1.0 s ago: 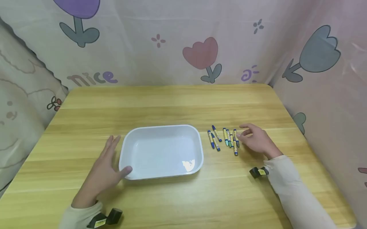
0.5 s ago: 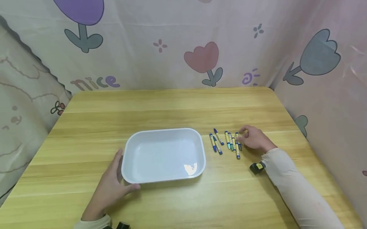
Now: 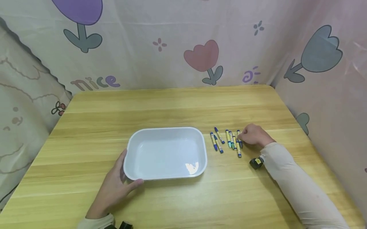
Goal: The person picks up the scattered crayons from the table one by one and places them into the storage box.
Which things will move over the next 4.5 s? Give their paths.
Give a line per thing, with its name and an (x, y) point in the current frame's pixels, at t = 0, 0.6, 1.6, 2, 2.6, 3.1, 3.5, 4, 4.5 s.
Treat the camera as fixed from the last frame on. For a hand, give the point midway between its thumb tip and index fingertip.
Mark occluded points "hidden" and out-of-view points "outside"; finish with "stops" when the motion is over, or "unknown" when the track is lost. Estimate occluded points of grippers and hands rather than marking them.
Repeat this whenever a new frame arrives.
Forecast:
gray-blue crayon with yellow wrapper: (240, 139) (240, 135) (230, 129) (223, 127) (209, 123) (199, 125) (191, 127) (182, 130) (172, 137)
right hand: (240, 140) (240, 136) (225, 125) (217, 121) (202, 120) (191, 122) (183, 124) (173, 127) (163, 135)

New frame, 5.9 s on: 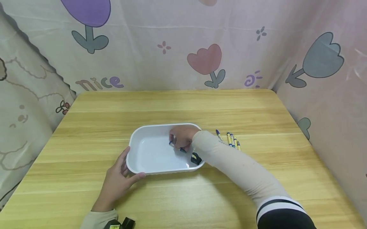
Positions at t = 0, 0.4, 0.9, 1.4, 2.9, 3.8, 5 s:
dark blue crayon with yellow wrapper: (240, 153) (240, 153) (240, 153) (240, 153) (240, 143) (224, 129) (194, 132)
right hand: (170, 148) (169, 145) (182, 126) (218, 127) (233, 136) (216, 126) (184, 128)

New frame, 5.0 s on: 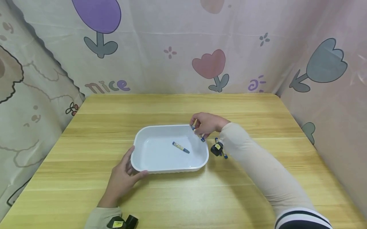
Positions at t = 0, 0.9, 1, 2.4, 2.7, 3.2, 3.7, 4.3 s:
dark blue crayon with yellow wrapper: (198, 134) (185, 144) stops
right hand: (189, 130) (176, 143) (176, 142) (182, 131) (198, 126) (225, 135) (236, 143) (237, 141)

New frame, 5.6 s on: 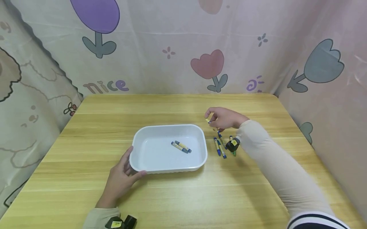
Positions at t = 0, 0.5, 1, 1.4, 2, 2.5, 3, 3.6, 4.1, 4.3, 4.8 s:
yellow crayon with yellow wrapper: (213, 127) (198, 129) (187, 135) (179, 141) (174, 147) (174, 150) stops
right hand: (204, 122) (189, 127) (178, 133) (169, 138) (167, 147) (167, 149) (168, 139) (191, 128) (214, 130) (222, 133) (232, 141)

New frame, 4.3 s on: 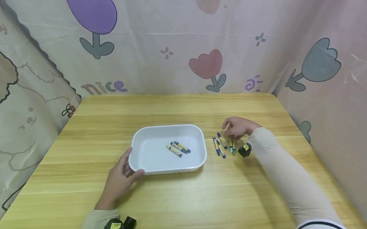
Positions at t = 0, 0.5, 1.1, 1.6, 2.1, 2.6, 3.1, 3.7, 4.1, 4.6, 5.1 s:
green crayon with yellow wrapper: (234, 147) (234, 146) (234, 146) (232, 138) (225, 133) (215, 128) (205, 129) (193, 132) (186, 138) (179, 144) (174, 150)
right hand: (221, 132) (231, 141) (231, 140) (226, 132) (218, 128) (207, 123) (196, 124) (184, 128) (176, 134) (169, 141) (165, 149)

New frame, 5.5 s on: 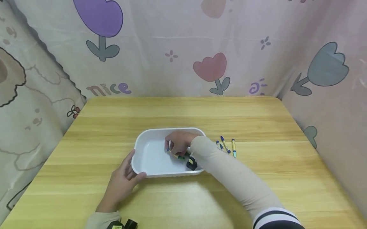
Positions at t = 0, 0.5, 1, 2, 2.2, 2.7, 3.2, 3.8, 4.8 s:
turquoise crayon with yellow wrapper: (234, 148) (234, 148) (234, 148) (234, 148) (234, 148) (235, 150) (235, 148) (225, 140) (205, 136)
right hand: (166, 154) (167, 152) (180, 135) (217, 133) (221, 135) (230, 144) (227, 143) (215, 133) (194, 132)

